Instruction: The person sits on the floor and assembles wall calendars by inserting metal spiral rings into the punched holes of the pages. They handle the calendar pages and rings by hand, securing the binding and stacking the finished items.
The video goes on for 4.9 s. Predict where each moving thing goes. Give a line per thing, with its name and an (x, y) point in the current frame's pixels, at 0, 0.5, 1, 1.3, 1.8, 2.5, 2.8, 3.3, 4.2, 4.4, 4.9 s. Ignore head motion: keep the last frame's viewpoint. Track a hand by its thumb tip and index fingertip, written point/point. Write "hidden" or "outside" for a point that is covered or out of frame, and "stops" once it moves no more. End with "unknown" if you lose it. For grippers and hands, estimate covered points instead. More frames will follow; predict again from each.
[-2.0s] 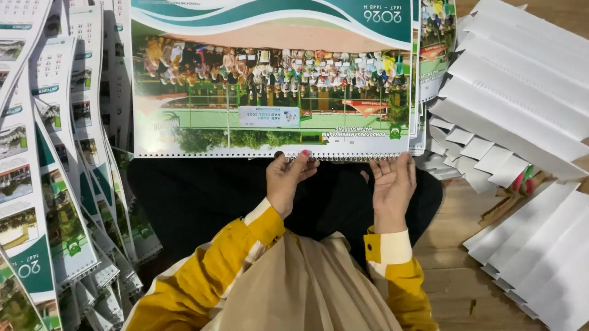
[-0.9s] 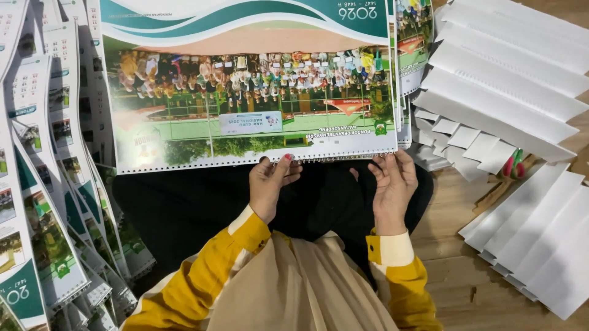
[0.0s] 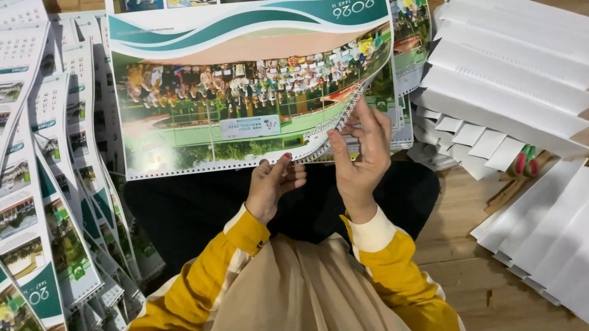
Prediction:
2026 wall calendar with group photo cover: (250, 74) (253, 74) (251, 70) (281, 59) (289, 49) (289, 49) (289, 49) (280, 60) stops
white metal spiral binding strip: (335, 129) (329, 125) (334, 157) (390, 117) (399, 118) stops
white metal spiral binding strip: (492, 73) (492, 73) (492, 73) (492, 73) (509, 94) (315, 170) (248, 188) (212, 207) (207, 192) (201, 191) (208, 187)
left hand: (289, 153)/(286, 170) (289, 152)/(291, 167) (287, 154)/(284, 167) (327, 125)/(344, 129) (313, 150)/(333, 157) (309, 207)/(320, 181) (216, 173)/(234, 172) (190, 179)/(201, 180) (226, 185)/(238, 184) (221, 176)/(236, 181) (224, 176)/(233, 183)
right hand: (333, 130)/(361, 102) (325, 124)/(351, 94) (373, 143)/(380, 146) (504, 88)/(488, 81) (480, 97)/(496, 84) (371, 152)/(381, 142) (355, 159)/(350, 154) (327, 176)/(322, 180) (294, 163)/(287, 164) (291, 158)/(287, 164) (285, 158)/(285, 169)

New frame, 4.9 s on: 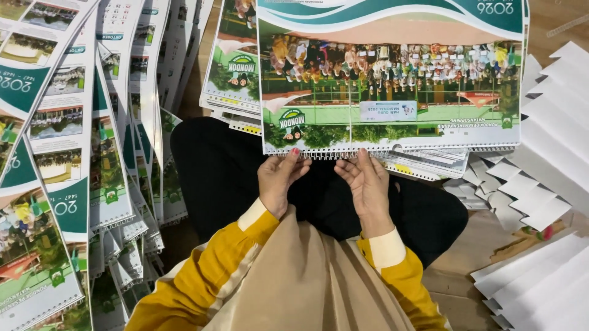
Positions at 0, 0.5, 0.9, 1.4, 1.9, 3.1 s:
left hand: (295, 150)/(296, 159) (295, 149)/(293, 157) (298, 152)/(298, 161) (304, 151)/(308, 158) (301, 148)/(306, 158) (291, 144)/(287, 149)
right hand: (361, 150)/(357, 161) (362, 150)/(359, 163) (362, 147)/(361, 160) (369, 147)/(366, 161) (365, 146)/(365, 162) (371, 146)/(370, 156)

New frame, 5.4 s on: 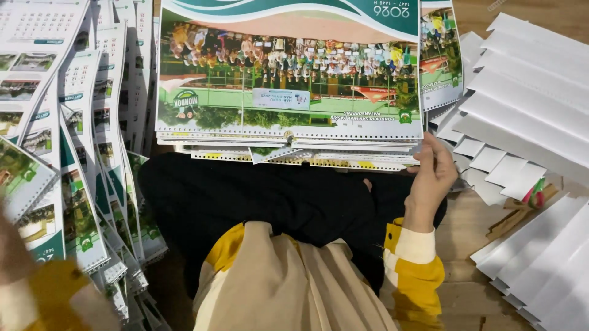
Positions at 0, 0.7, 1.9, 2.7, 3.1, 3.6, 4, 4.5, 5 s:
right hand: (426, 147)/(425, 135) (449, 140)/(436, 128) (424, 130)/(425, 117) (417, 127)/(418, 119) (406, 122)/(409, 124) (410, 134)/(408, 145) (419, 134)/(426, 117) (424, 127)/(435, 110) (421, 128)/(431, 113)

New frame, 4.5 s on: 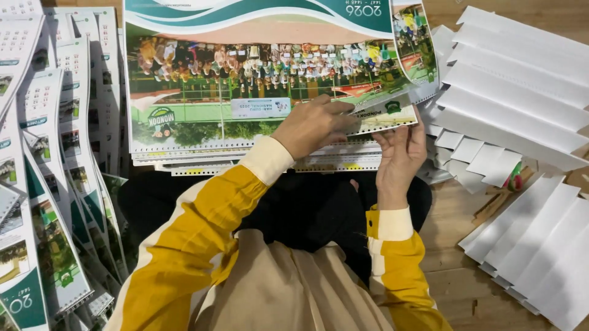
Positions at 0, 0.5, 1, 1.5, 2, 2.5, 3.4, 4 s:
2026 wall calendar with group photo cover: (263, 57) (262, 56) (263, 57) (262, 56) (260, 53) (259, 54) (257, 38) (284, 109)
left hand: (345, 138)/(354, 121) (346, 134)/(355, 110) (346, 134)/(355, 111) (241, 10)/(246, 1) (344, 127)/(359, 109) (321, 79)/(345, 69) outside (317, 187)/(317, 145)
right hand: (405, 127)/(414, 109) (403, 127)/(411, 111) (390, 129)/(406, 116) (387, 127)/(388, 134) (406, 122)/(394, 126) (406, 141)/(401, 129) (413, 131)/(402, 121) (401, 153)/(402, 129)

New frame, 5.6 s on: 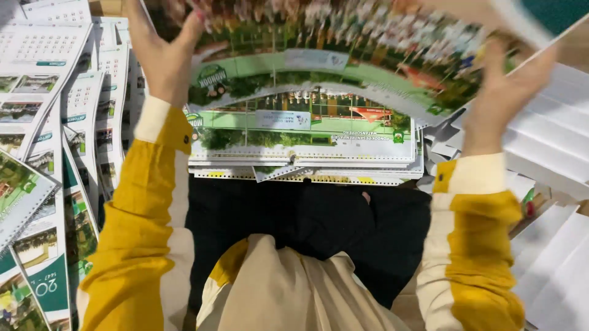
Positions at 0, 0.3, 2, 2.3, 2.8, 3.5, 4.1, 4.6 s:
2026 wall calendar with group photo cover: (336, 32) (322, 33) (302, 94) stops
white metal spiral binding strip: hidden hidden hidden hidden hidden (581, 131) (448, 205) (394, 201)
right hand: (498, 38)/(535, 32) (446, 71)/(485, 56) (295, 185)/(282, 178) (501, 88)/(500, 86) (470, 111)/(487, 98) (573, 128)/(568, 116) (539, 216)/(527, 203) (445, 199)/(429, 188)

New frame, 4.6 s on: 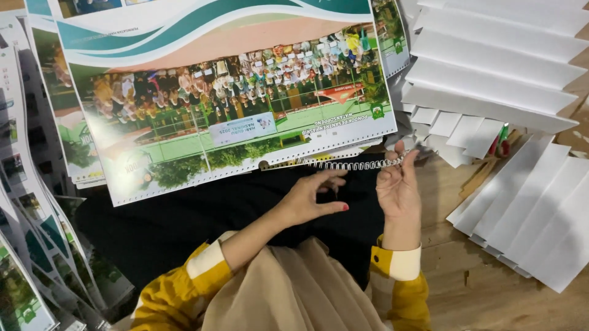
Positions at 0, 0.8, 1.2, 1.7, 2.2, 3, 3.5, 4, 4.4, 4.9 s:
white metal spiral binding strip: (364, 165) (340, 154) (335, 155) (333, 154) (332, 153) (333, 152) (332, 153) (334, 151) (332, 158) (331, 155)
left hand: (342, 204)/(341, 172) (305, 157)/(310, 165) (305, 155)/(309, 165) (303, 161)/(307, 165) (299, 155)/(310, 164) (301, 156)/(310, 163) (301, 155)/(297, 165) (301, 154)/(285, 165) (299, 162)/(287, 171) (289, 155)/(281, 172)
right hand: (416, 153)/(397, 144) (385, 136)/(373, 142) (379, 132)/(370, 147) (382, 132)/(374, 144) (381, 133)/(374, 141) (381, 132)/(374, 140) (381, 132)/(375, 144) (373, 131)/(379, 134) stops

